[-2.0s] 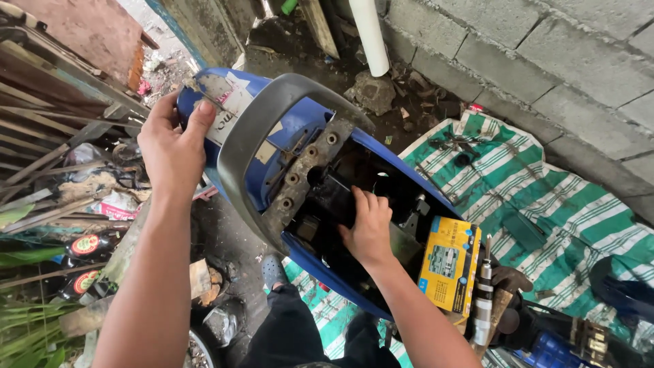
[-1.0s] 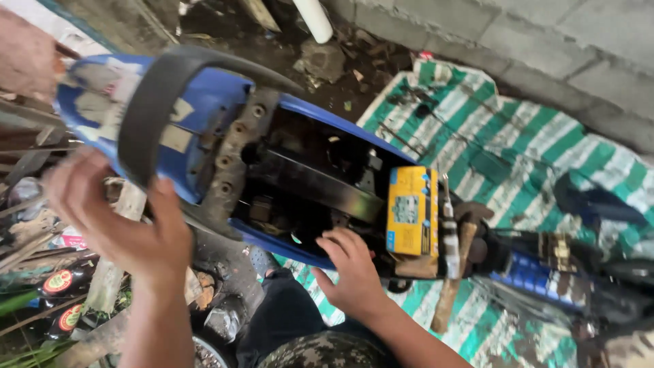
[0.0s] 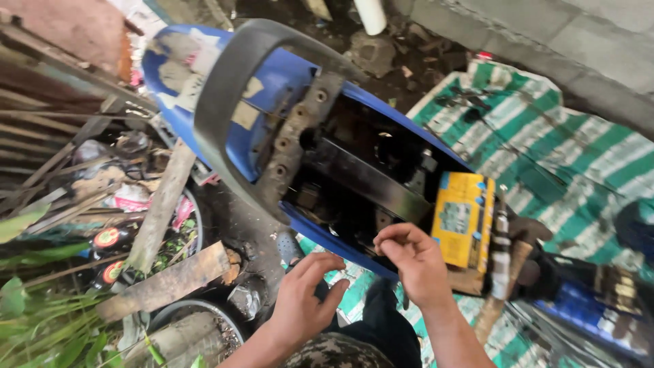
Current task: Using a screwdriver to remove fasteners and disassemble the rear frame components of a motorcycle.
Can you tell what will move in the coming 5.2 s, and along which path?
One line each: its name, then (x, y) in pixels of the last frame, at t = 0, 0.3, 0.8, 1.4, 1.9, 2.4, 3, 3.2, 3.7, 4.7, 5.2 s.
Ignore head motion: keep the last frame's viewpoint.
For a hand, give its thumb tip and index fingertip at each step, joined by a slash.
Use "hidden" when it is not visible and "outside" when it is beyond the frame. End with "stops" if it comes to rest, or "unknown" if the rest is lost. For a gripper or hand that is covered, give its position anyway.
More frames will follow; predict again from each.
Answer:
left hand: (346, 279)/(345, 266) (291, 242)/(284, 235) (268, 215)/(241, 208) (266, 217)/(237, 210) (267, 210)/(246, 213) (291, 206)/(286, 188) (319, 141)/(292, 120) (316, 141)/(291, 119) (314, 150)/(291, 121) (312, 153)/(296, 123) (309, 148)/(294, 124)
right hand: (385, 242)/(381, 237) (338, 197)/(335, 195) (309, 117)/(296, 107) (312, 124)/(292, 110) (303, 131)/(285, 120) (310, 134)/(295, 126) (307, 116)/(294, 102) (302, 113)/(292, 107) (300, 107)/(296, 112) stops

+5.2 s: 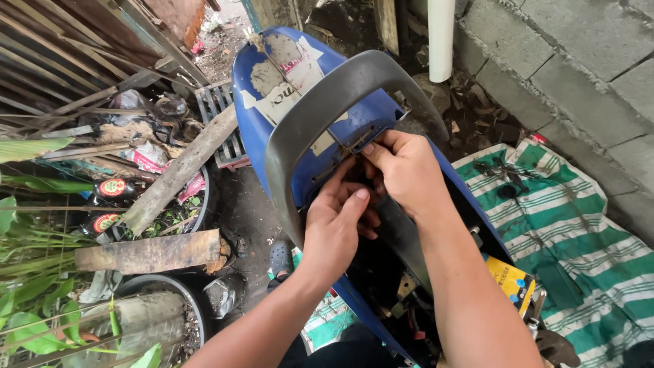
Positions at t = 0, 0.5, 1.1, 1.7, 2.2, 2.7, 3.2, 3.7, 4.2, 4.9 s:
left hand: (362, 192)/(352, 159) (363, 195)/(356, 162) (356, 190)/(352, 160) (359, 199)/(360, 164) (357, 194)/(360, 162) (339, 254)/(348, 233) (306, 223)/(307, 205) (335, 159)/(328, 154) (363, 172)/(357, 160) (354, 158)/(340, 162)
right hand: (364, 145)/(361, 152) (362, 148)/(360, 158) (365, 149)/(364, 146) (372, 171)/(364, 154) (357, 173)/(355, 155) (353, 163)/(357, 164) (351, 171)/(350, 168) (382, 206)/(379, 199) (365, 187)/(369, 181) (356, 185)/(367, 174)

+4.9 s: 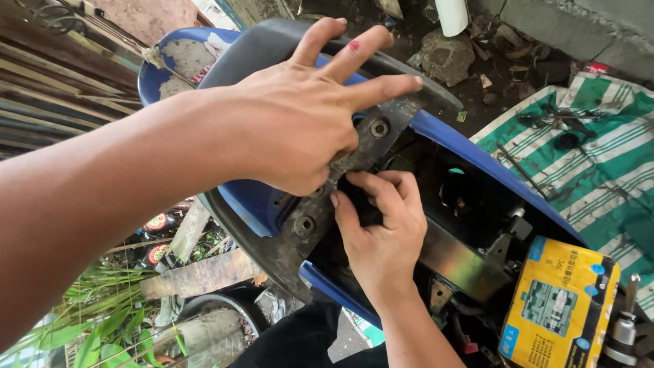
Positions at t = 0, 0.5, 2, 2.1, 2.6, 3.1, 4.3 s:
left hand: (322, 165)/(309, 172) (317, 166)/(312, 172) (361, 235)/(343, 211) (356, 228)/(339, 200) (363, 218)/(345, 180) (364, 311)/(343, 282) (310, 251)/(273, 215)
right hand: (338, 193)/(348, 178) (349, 226)/(354, 213) (364, 164)/(338, 163) (370, 164)/(339, 164) (372, 165)/(356, 154) (406, 167)/(429, 143) (426, 96)/(420, 71)

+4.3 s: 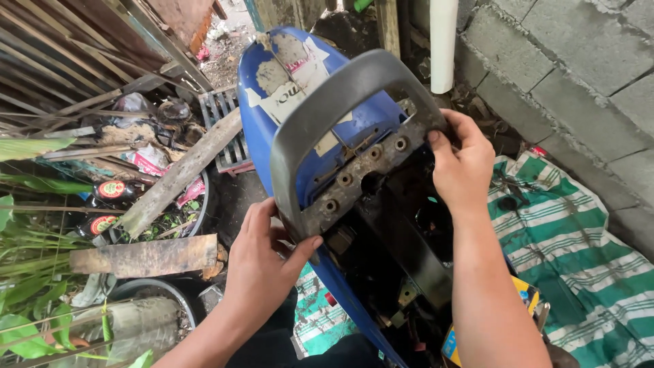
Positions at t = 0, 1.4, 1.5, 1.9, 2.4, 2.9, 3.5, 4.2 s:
left hand: (317, 238)/(289, 200) (316, 242)/(284, 217) (316, 241)/(283, 212) (278, 201)/(264, 180) (281, 96)/(244, 56) (292, 82)/(260, 62) (289, 76)/(260, 62) (287, 78)/(253, 54)
right hand: (436, 135)/(435, 114) (360, 165)/(366, 157) (360, 159)/(361, 157) (360, 162)/(359, 164) (356, 168)/(358, 175) (384, 204)/(385, 198) (450, 215)/(455, 207) (432, 239)/(432, 237)

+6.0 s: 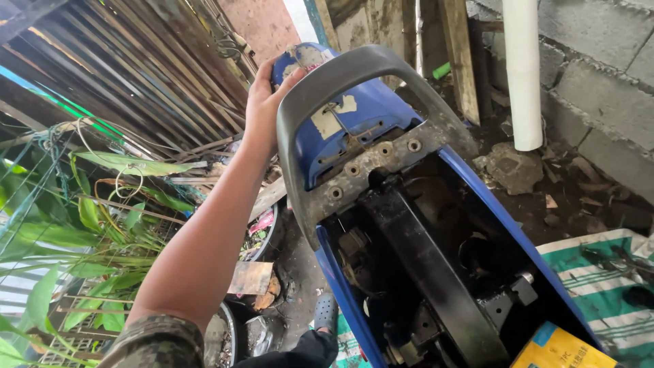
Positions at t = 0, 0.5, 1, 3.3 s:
yellow cardboard tool box: (560, 352) (560, 352) (560, 352) outside
left hand: (301, 69)/(287, 56) (301, 72)/(288, 59) (277, 138)/(287, 121) (318, 103)/(319, 111)

